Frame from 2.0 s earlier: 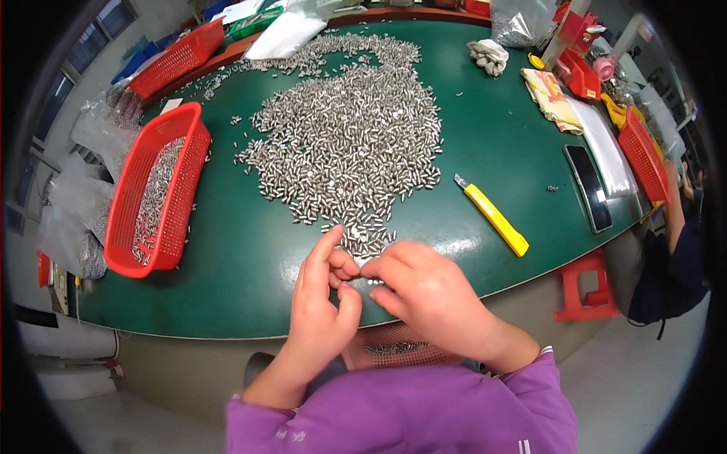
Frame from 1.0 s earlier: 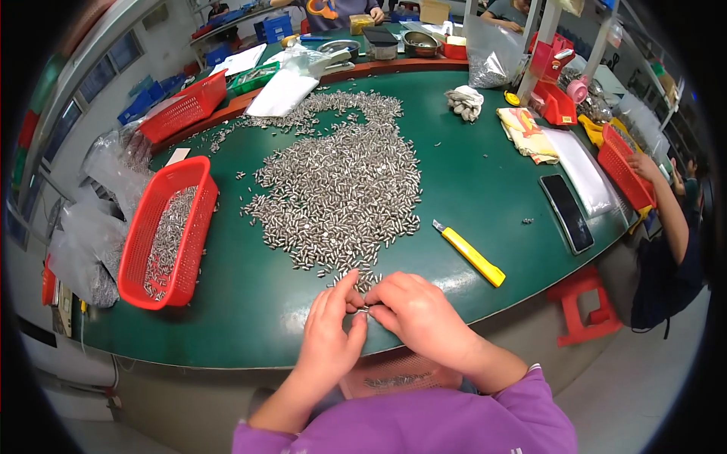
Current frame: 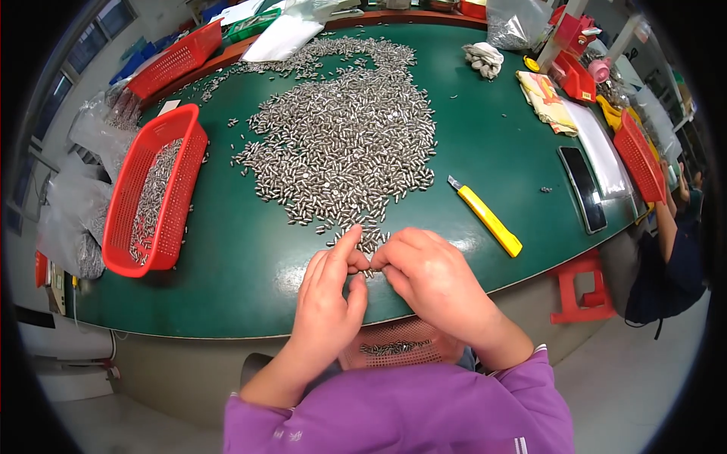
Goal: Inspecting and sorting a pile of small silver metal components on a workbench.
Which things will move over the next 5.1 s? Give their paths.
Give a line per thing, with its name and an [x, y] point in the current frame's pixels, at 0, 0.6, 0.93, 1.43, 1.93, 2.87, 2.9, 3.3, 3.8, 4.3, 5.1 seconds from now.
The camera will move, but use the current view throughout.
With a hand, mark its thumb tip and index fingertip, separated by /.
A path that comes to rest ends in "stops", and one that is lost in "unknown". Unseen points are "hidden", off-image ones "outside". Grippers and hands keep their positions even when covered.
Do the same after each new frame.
left hand: [356, 278]/[357, 226] [363, 284]/[372, 237] [361, 281]/[367, 238] [356, 282]/[361, 236] [359, 285]/[356, 234] [362, 288]/[362, 239] [362, 289]/[362, 240] [363, 292]/[366, 239] [359, 296]/[367, 237] [335, 287]/[336, 223] [333, 275]/[323, 221]
right hand: [390, 270]/[383, 261] [393, 281]/[395, 274] [386, 287]/[390, 279] [383, 286]/[388, 275] [390, 285]/[386, 270] [383, 287]/[385, 278] [384, 289]/[387, 280] [386, 294]/[390, 280] [386, 293]/[390, 281] [381, 291]/[378, 268] [397, 347]/[396, 331]

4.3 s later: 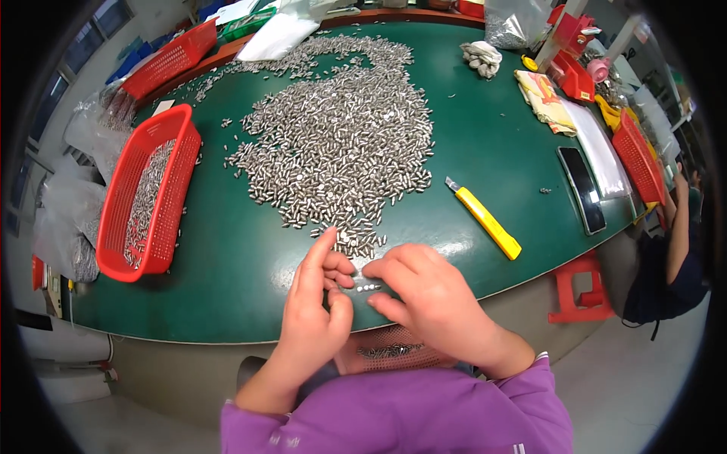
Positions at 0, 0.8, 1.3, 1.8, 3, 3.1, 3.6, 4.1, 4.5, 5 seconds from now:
pile of small silver metal components: [337, 145] [337, 145] [337, 145] [337, 145] [338, 139] [338, 139] [336, 142] [332, 141] [335, 140] [346, 161]
left hand: [331, 292]/[331, 228] [329, 280]/[318, 226] [336, 269]/[322, 224] [334, 279]/[326, 240] [365, 262]/[319, 169] [364, 261]/[323, 173] [366, 265]/[340, 190] [360, 252]/[304, 170] [365, 268]/[331, 181] [349, 255]/[315, 175]
right hand: [378, 297]/[374, 273] [395, 353]/[393, 337] [391, 339]/[391, 325] [393, 309]/[393, 298] [347, 226]/[334, 182] [350, 234]/[335, 188] [369, 252]/[354, 197] [345, 185]/[328, 154] [359, 262]/[340, 203] [427, 243]/[422, 216]

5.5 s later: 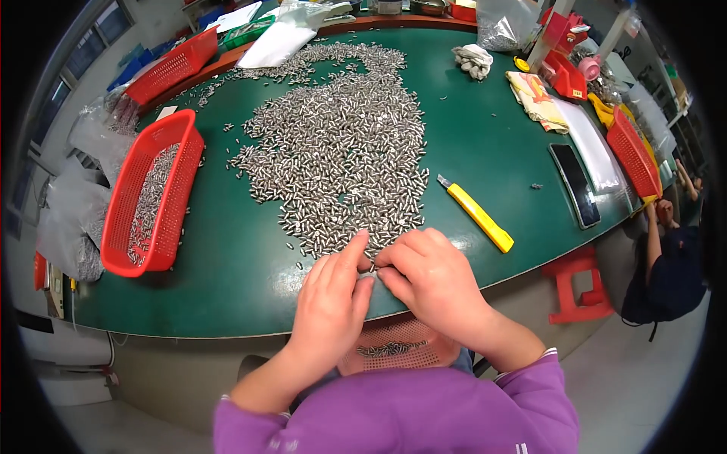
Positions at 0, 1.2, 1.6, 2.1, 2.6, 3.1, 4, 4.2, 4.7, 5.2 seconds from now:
small bunch of silver metal pins: [373, 269] [372, 274] [370, 277] [374, 276] [369, 278] [369, 277] [370, 286] stops
left hand: [365, 281]/[367, 233] [363, 281]/[363, 234] [362, 285]/[358, 237] [364, 284]/[360, 233] [358, 287]/[354, 239] [358, 286]/[347, 235] [358, 293]/[357, 244] [359, 294]/[356, 244] [356, 290]/[357, 250] [347, 294]/[349, 244]
right hand: [385, 273]/[385, 262] [387, 280]/[385, 270] [388, 283]/[385, 274] [390, 282]/[385, 269] [382, 287]/[383, 275] [382, 281]/[390, 273] [381, 287]/[386, 279] stops

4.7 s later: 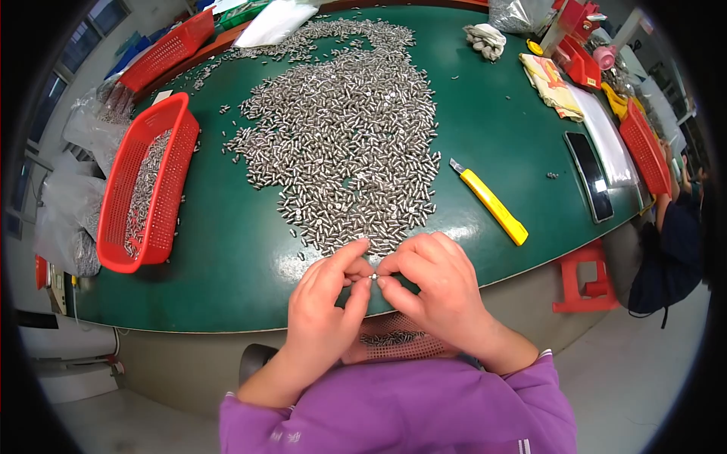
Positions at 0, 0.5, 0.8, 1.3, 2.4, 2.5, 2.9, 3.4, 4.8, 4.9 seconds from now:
small bunch of silver metal pins: hidden hidden hidden [376, 258] [369, 274] [369, 276] [369, 276] hidden hidden hidden
small bunch of silver metal pins: hidden hidden hidden hidden hidden hidden hidden [383, 256] [371, 272] [372, 272]
left hand: [360, 281]/[362, 240] [351, 285]/[353, 234] [335, 281]/[326, 226] [358, 273]/[356, 221] [359, 279]/[350, 224] [357, 281]/[350, 227] [345, 282]/[330, 229] [350, 271]/[350, 221] [357, 282]/[340, 220] [350, 281]/[327, 221]
right hand: [389, 279]/[391, 272] [389, 284]/[389, 267] [382, 293]/[377, 277] [390, 267]/[390, 254] [383, 278]/[386, 269] [384, 278]/[386, 271] [372, 285]/[373, 269] [397, 261]/[395, 250] [385, 283]/[385, 268] [376, 284]/[378, 268]

